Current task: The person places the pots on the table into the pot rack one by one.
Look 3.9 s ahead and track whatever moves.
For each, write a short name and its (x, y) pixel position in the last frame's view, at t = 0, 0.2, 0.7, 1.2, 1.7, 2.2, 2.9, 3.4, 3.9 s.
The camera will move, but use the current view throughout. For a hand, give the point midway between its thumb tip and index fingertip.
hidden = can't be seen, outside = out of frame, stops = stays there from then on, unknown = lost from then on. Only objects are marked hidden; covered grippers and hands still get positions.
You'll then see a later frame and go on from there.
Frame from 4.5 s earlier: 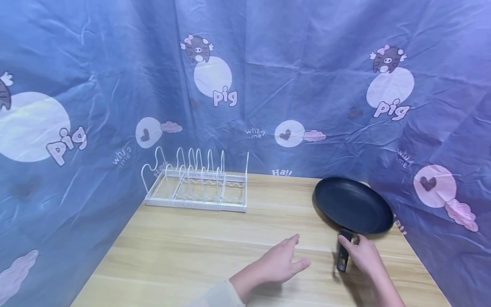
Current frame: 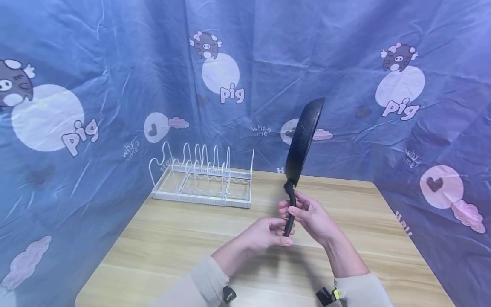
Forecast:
black frying pan: (303, 142) (294, 137) (274, 125) (249, 123) (239, 143) (239, 159) (238, 164) stops
left hand: (299, 236) (295, 234) (281, 229) (267, 226) (261, 236) (261, 239) (260, 239) (256, 242) (255, 244)
right hand: (293, 200) (287, 198) (270, 191) (252, 192) (245, 203) (246, 211) (246, 214) (243, 216) (243, 218)

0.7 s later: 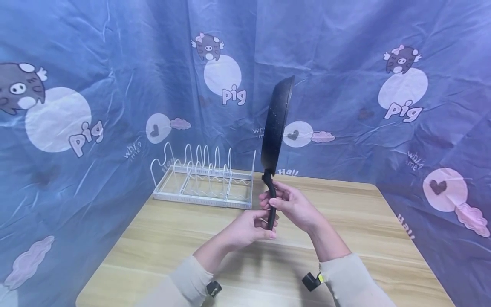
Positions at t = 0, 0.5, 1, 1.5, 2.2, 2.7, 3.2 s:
black frying pan: (276, 126) (251, 124) (240, 144) (240, 160) (240, 166) stops
left hand: (283, 231) (268, 228) (262, 237) (263, 241) (261, 241) (257, 244) (256, 246)
right hand: (271, 193) (253, 193) (246, 204) (248, 213) (248, 215) (244, 217) (245, 219)

